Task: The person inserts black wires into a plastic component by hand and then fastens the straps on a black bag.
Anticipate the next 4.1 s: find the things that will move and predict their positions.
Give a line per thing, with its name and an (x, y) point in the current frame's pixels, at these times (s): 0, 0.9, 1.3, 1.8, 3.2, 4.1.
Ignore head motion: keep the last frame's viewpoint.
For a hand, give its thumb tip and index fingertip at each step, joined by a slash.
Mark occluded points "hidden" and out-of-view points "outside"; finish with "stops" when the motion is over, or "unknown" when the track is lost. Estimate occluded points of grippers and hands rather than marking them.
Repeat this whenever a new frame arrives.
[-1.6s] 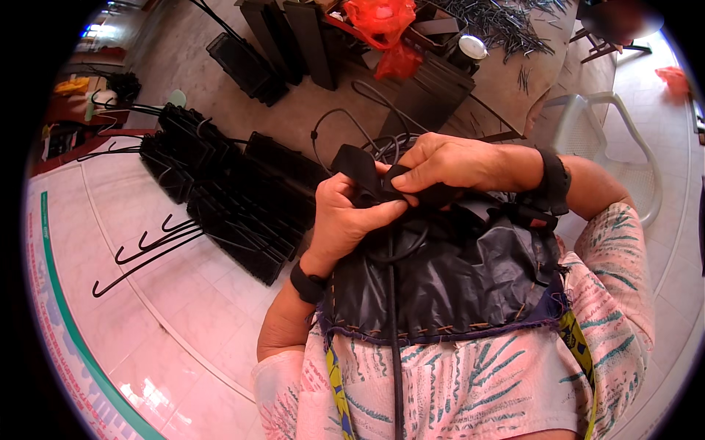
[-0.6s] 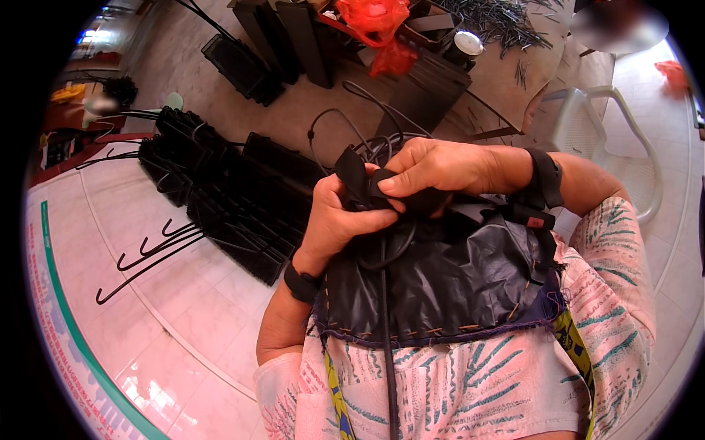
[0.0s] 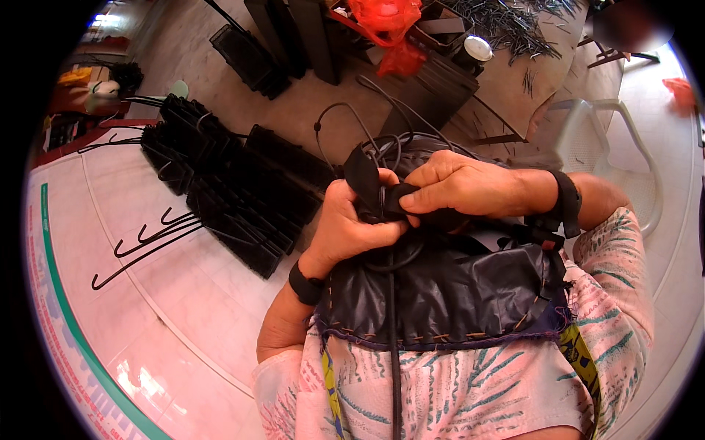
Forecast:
black webbing strap with buckle: (380, 196) (372, 153) (348, 152) (434, 58) (411, 138) (458, 140)
left hand: (402, 220)/(401, 188) (403, 232)/(406, 200) (394, 207)/(400, 191) (289, 189)/(323, 197) (425, 149)/(439, 156) (402, 145)/(416, 128)
right hand: (401, 218)/(416, 221) (372, 145)/(379, 136) (350, 130)/(353, 116) (431, 23)/(421, 24) (453, 131)/(449, 96) (476, 146)/(463, 153)

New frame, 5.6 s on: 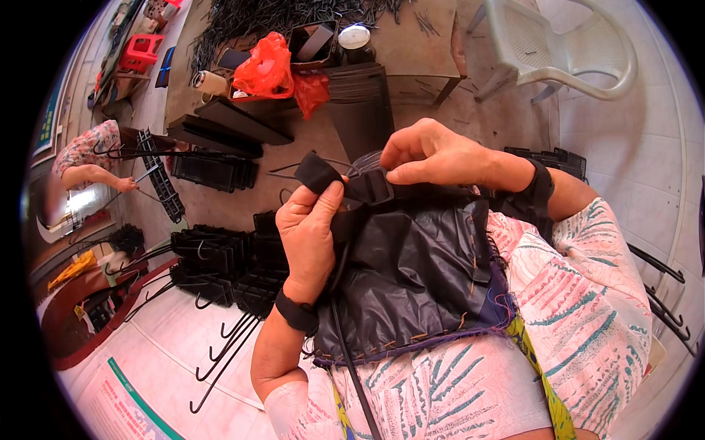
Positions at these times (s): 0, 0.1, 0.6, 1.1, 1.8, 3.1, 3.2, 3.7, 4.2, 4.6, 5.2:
black webbing strap with buckle: (363, 187) (363, 186) (373, 173) (378, 183) (398, 196) (510, 109) (446, 95) (279, 174) (263, 213) (283, 210) (326, 196)
left hand: (336, 183)/(341, 176) (336, 182)/(341, 176) (334, 187)/(321, 175) (385, 198)/(371, 167) (399, 211)/(388, 179) (242, 362)/(236, 343) (211, 333)/(195, 307) (229, 183)/(238, 166) (226, 187)/(238, 182) (248, 173)/(263, 165) (309, 153)/(311, 142)
right hand: (393, 184)/(383, 172) (400, 189)/(389, 177) (397, 172)/(390, 168) (392, 181)/(388, 176) (472, 194)/(474, 197) (519, 65)/(529, 90) (448, 79)/(458, 101) (320, 173)/(311, 167) (310, 242)/(295, 233) (296, 271)/(300, 255) (312, 229)/(312, 222)

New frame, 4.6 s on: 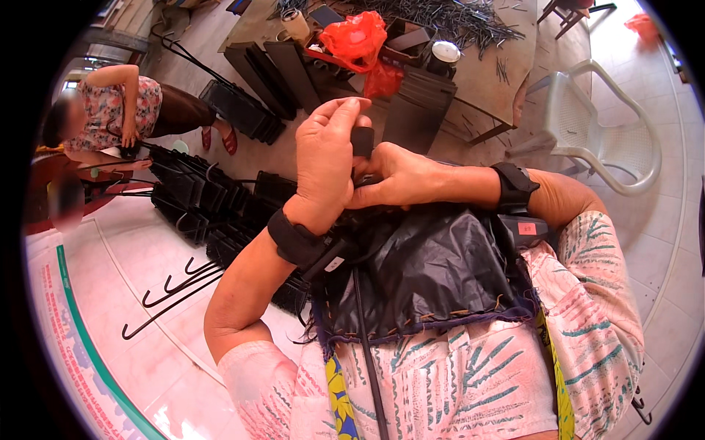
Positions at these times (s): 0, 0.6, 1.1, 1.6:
black webbing strap with buckle: (362, 143) (397, 154) (359, 182) (359, 191)
left hand: (348, 98)/(361, 100) (407, 112)/(409, 105) (316, 193)/(331, 197) (335, 213)/(347, 207)
right hand: (350, 199)/(350, 193) (366, 179)/(365, 174) (362, 175)/(376, 181) (365, 181)/(381, 185)

